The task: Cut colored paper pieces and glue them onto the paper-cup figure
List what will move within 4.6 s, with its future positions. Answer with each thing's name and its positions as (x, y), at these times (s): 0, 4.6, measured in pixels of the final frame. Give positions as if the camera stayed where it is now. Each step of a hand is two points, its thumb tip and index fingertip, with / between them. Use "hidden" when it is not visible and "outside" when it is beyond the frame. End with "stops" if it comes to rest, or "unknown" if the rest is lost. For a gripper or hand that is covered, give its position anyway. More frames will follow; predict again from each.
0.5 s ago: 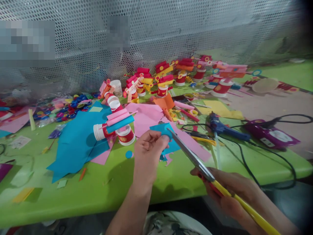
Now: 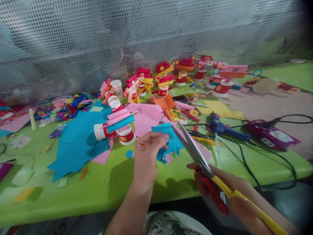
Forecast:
small blue paper sheet with jagged edge: (169, 141) (163, 144)
left hand: (167, 134)/(166, 139) (150, 138)/(152, 123)

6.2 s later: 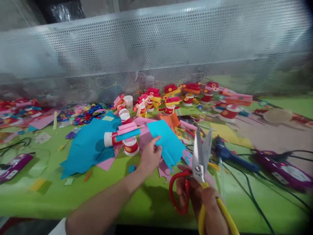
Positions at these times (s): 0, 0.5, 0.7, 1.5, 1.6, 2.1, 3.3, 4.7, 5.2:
scissors with red and yellow handles: hidden (197, 169) (209, 171) (206, 168) (206, 169) (207, 169) (208, 170) hidden (206, 171)
small blue paper sheet with jagged edge: (167, 142) (166, 140) (166, 141) (165, 140) (165, 140) (165, 143) (182, 158) (176, 159) (175, 158)
left hand: (160, 146)/(161, 136) (164, 151)/(162, 136) (164, 151)/(162, 136) (166, 150)/(159, 135) (166, 150)/(159, 135) (163, 151)/(157, 138) (173, 159)/(165, 143) (167, 155)/(153, 138) (165, 154)/(155, 136)

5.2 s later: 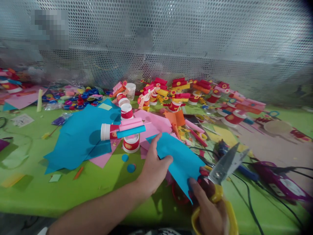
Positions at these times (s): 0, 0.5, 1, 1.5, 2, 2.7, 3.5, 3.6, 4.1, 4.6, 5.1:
scissors with red and yellow handles: (214, 180) (215, 179) (216, 180) (216, 181) (218, 182) (219, 184) (220, 186) (220, 186) (222, 190) stops
small blue paper sheet with jagged edge: (180, 161) (179, 159) (172, 153) (172, 154) (169, 151) (163, 142) (168, 144) (170, 150) stops
orange paper piece: (175, 119) (175, 119) (175, 119) (175, 119) (175, 119) (175, 119) (175, 119) (175, 119) (175, 119) (175, 119) (181, 111)
left hand: (172, 157)/(160, 135) (170, 154)/(156, 129) (165, 151)/(154, 129) (165, 148)/(158, 131) (160, 150)/(157, 131) (160, 146)/(152, 129) (165, 148)/(168, 131) (165, 147)/(169, 132) (173, 126)/(174, 125) (168, 111)/(164, 104) (174, 104)/(168, 100)
right hand: (189, 174)/(195, 172) (190, 175)/(196, 171) (187, 175)/(191, 170) (190, 173)/(192, 167) (191, 175)/(194, 166) (190, 177)/(193, 178) (193, 178)/(195, 168) (195, 178)/(195, 168) (196, 182)/(194, 178) (206, 187)/(194, 175) (205, 184)/(194, 176)

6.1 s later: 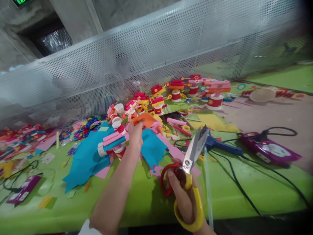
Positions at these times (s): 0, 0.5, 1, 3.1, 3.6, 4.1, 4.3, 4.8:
orange paper piece: (144, 120) (159, 126) hidden (140, 117) stops
yellow paper scrap with cut-outs: hidden hidden hidden (159, 138) (165, 134) (149, 126) (151, 121) (149, 129)
left hand: (146, 119)/(142, 118) (155, 128)/(153, 128) unknown
right hand: (168, 168)/(170, 162) (168, 169)/(169, 169) (168, 169)/(170, 169) (165, 167)/(171, 162) (167, 165)/(170, 162) (166, 166)/(169, 161) stops

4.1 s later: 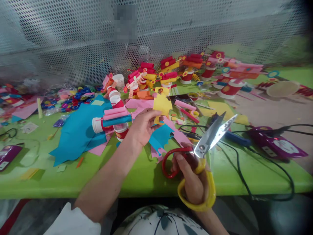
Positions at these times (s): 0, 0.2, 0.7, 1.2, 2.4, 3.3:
yellow paper scrap with cut-outs: (162, 104) (167, 97) (159, 108) (169, 104) (162, 115) (162, 115)
left hand: (164, 112)/(157, 113) (171, 114)/(156, 117) (170, 122)/(166, 120) (174, 119)/(178, 122) (168, 150)/(177, 148) (172, 146)/(167, 145)
right hand: (176, 151)/(178, 146) (176, 151)/(177, 144) (177, 151)/(178, 144) (178, 152)/(176, 158) (178, 149)/(184, 138) (175, 147)/(182, 140)

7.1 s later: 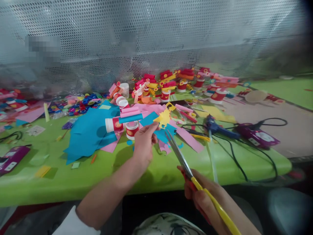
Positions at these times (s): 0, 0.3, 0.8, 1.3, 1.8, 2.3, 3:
scissors with red and yellow handles: hidden (194, 171) (194, 167) (195, 162) (195, 160) (195, 161) (197, 162)
small yellow paper strip: (158, 120) (172, 122) (183, 124) (185, 126) (184, 126) (183, 128) (181, 131)
left hand: (160, 122)/(158, 126) (172, 123)/(169, 130) (182, 125)/(180, 133) (187, 127)/(183, 133) (186, 126)/(182, 132) (181, 128)/(181, 131) (179, 131)/(176, 133)

